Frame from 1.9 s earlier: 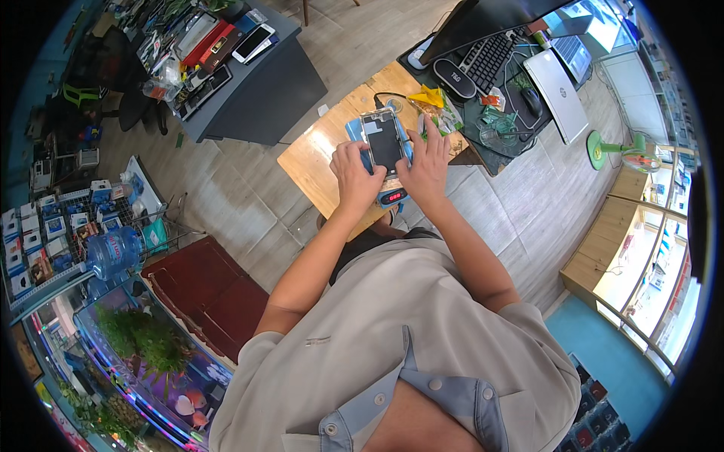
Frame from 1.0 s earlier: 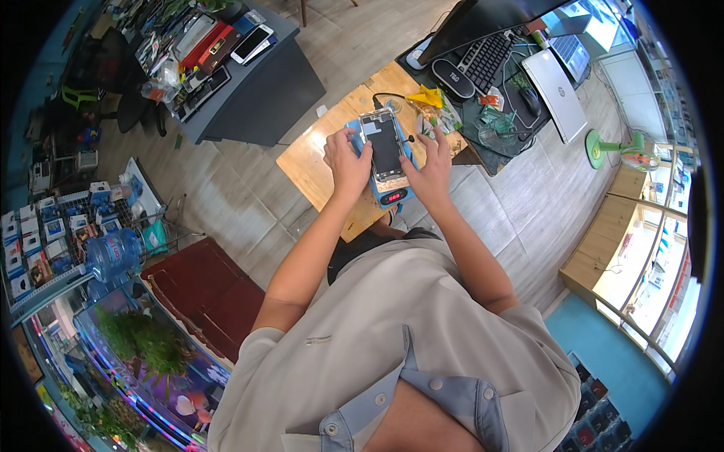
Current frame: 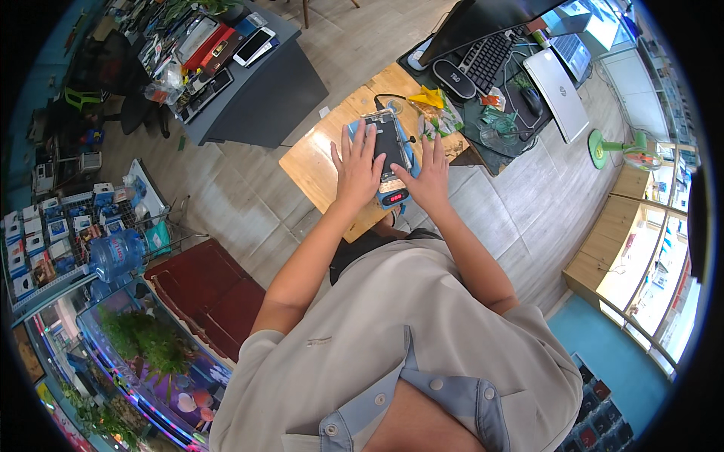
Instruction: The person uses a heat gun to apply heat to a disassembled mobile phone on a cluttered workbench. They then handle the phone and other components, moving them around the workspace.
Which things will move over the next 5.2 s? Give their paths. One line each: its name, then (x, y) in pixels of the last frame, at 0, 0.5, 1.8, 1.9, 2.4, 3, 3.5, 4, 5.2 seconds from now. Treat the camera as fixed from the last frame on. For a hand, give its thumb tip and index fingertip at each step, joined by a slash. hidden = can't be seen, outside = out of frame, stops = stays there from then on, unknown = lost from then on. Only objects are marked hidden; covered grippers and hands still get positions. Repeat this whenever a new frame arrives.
left hand: (382, 157)/(371, 128) (385, 161)/(376, 132) (399, 209)/(398, 179) (401, 209)/(400, 180) (397, 210)/(397, 179) (392, 211)/(393, 181) (391, 210)/(391, 178) unknown

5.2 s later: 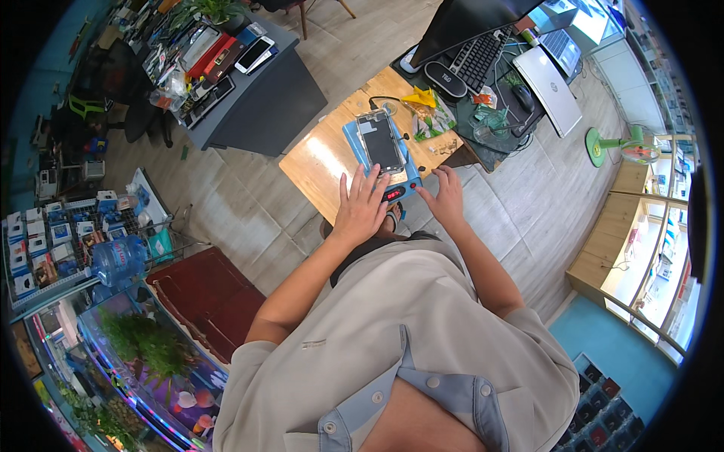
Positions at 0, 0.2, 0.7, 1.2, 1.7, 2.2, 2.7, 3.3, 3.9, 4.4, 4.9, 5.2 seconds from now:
phone screen assembly: (380, 142) (380, 144) (380, 144) (383, 144) (385, 145) (384, 147) (381, 137) (384, 135) (432, 153) (304, 189) (192, 231) (162, 218)
left hand: (384, 204)/(384, 174) (372, 190)/(365, 167) (346, 128)/(345, 131) (368, 112)/(361, 112) (371, 115)/(361, 116) (369, 118)/(361, 120) (371, 118)/(363, 120) (372, 121)/(365, 125) (373, 121)/(366, 118) (305, 216)/(306, 178) (198, 253)/(190, 219) (163, 236)/(160, 211)
right hand: (417, 189)/(435, 170) (415, 187)/(432, 169) (418, 184)/(432, 166) (404, 170)/(418, 155) (399, 168)/(414, 154) (384, 159)/(409, 143) (365, 150)/(399, 130) (372, 148)/(403, 130) (411, 162)/(438, 147) (294, 204)/(303, 173) (183, 252)/(188, 222) (155, 235)/(166, 210)

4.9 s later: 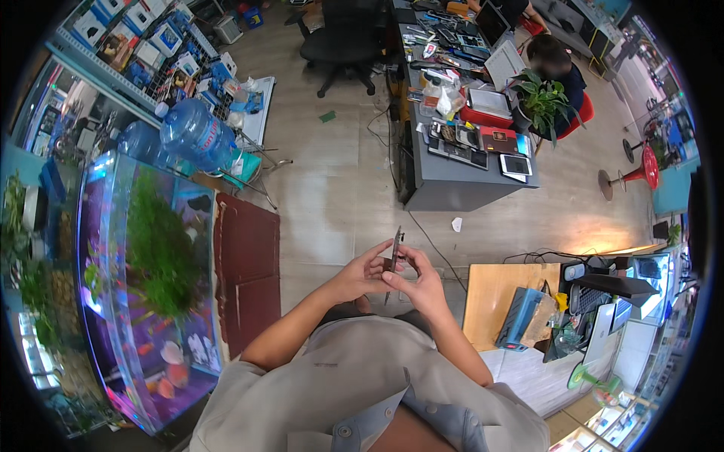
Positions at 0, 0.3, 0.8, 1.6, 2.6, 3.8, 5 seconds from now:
phone screen assembly: (395, 258) (356, 200) (287, 85) (351, 14) (403, 19) stops
black office chair: (342, 34) (342, 34) (342, 34) (342, 34) (348, 25) (371, 32) (358, 15)
left hand: (391, 287)/(395, 242) (356, 226)/(359, 190) (293, 94)/(297, 84) (342, 14)/(361, 16) (367, 37)/(378, 43) (370, 33)/(385, 35) (365, 31)/(382, 35)
right hand: (386, 276)/(399, 247) (354, 218)/(368, 199) (296, 98)/(311, 80) (340, 20)/(359, 18) (395, 24)/(412, 23) (355, 69)/(356, 74) (418, 206)/(416, 213)

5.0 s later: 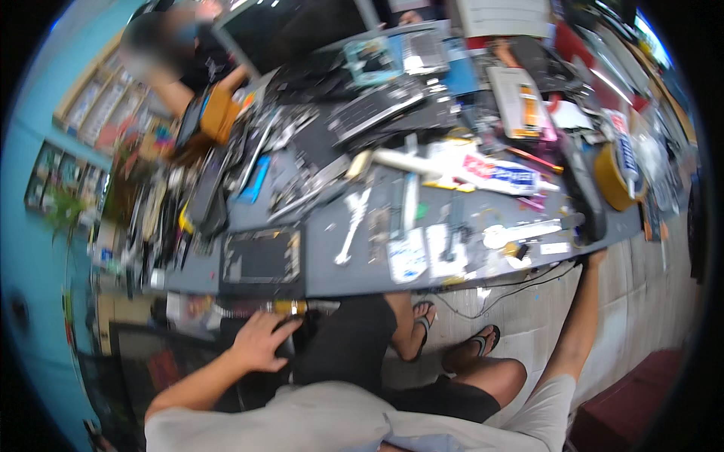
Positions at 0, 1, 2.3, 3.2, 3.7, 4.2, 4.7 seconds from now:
phone screen assembly: (260, 257) (268, 250) (276, 250) (234, 256) (238, 255) (246, 253) (245, 253)
black and pink hair dryer (heat gun): (581, 192) (474, 296) (409, 233) (408, 231) (408, 232) (396, 227) (368, 230)
black office chair: (232, 367) (206, 344) stops
left hand: (283, 358)/(300, 321) (268, 276)/(266, 257) (281, 288)/(280, 258) (228, 258)/(213, 246) (227, 256)/(222, 239) (227, 253)/(226, 242) (226, 253)/(225, 245)
right hand: (597, 228)/(597, 230) (386, 419)/(410, 364) (318, 313)/(345, 284) (318, 312)/(343, 282) (320, 310)/(347, 282) (311, 305)/(335, 280) (282, 301)/(305, 276)

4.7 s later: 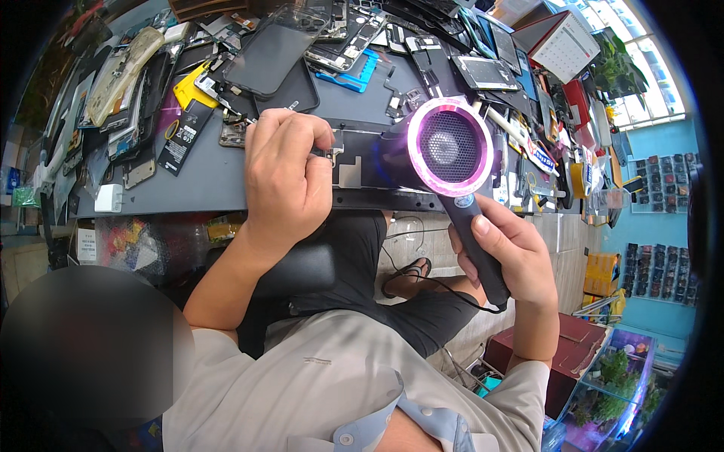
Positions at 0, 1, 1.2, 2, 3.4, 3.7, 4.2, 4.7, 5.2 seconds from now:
phone screen assembly: (368, 160) (357, 161) (368, 160) (373, 160) (372, 164) (370, 160) (353, 167) (357, 163) (373, 161)
black and pink hair dryer (heat gun): (441, 159) (426, 139) (448, 141) (476, 158) (477, 163) (460, 157) (417, 140) (432, 158) (480, 168)
left hand: (303, 156)/(318, 144) (312, 154)/(323, 144) (311, 154)/(324, 144) (303, 156)/(320, 144) (312, 160)/(328, 151) (311, 156)/(324, 148) (311, 155)/(323, 152) (317, 157)/(324, 160) (324, 158)/(329, 163)
right hand: (474, 218)/(447, 195) (465, 200)/(431, 187) (484, 206)/(451, 188) (503, 215)/(474, 199) (501, 224)/(472, 204) (490, 220)/(459, 201) (457, 206)/(420, 193) (469, 223)/(434, 204) (503, 227)/(475, 207)

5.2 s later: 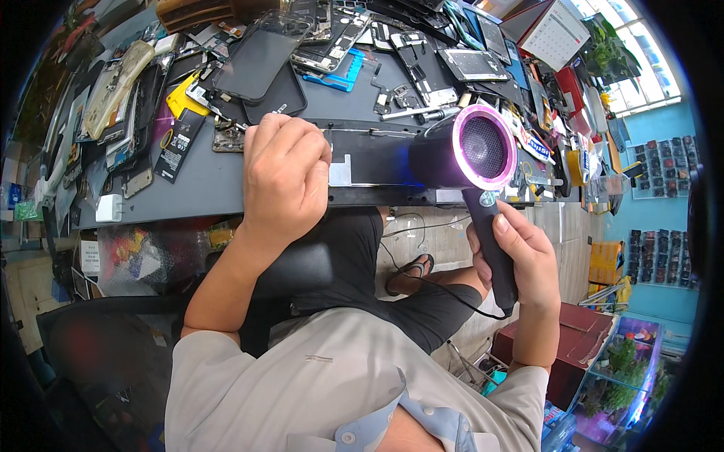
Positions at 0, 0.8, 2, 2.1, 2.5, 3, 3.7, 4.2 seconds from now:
phone screen assembly: (362, 158) (361, 158) (340, 164) (336, 164) (340, 159) (361, 159) stops
black and pink hair dryer (heat gun): (471, 159) (466, 143) (404, 149) (397, 143) (403, 143) (450, 165) (464, 141) (466, 156)
right hand: (497, 217)/(468, 199) (494, 199)/(466, 186) (443, 211)/(410, 193) (438, 205)/(406, 190) (440, 205)/(410, 194) (477, 222)/(450, 201) (491, 200)/(460, 186) (492, 214)/(464, 199)

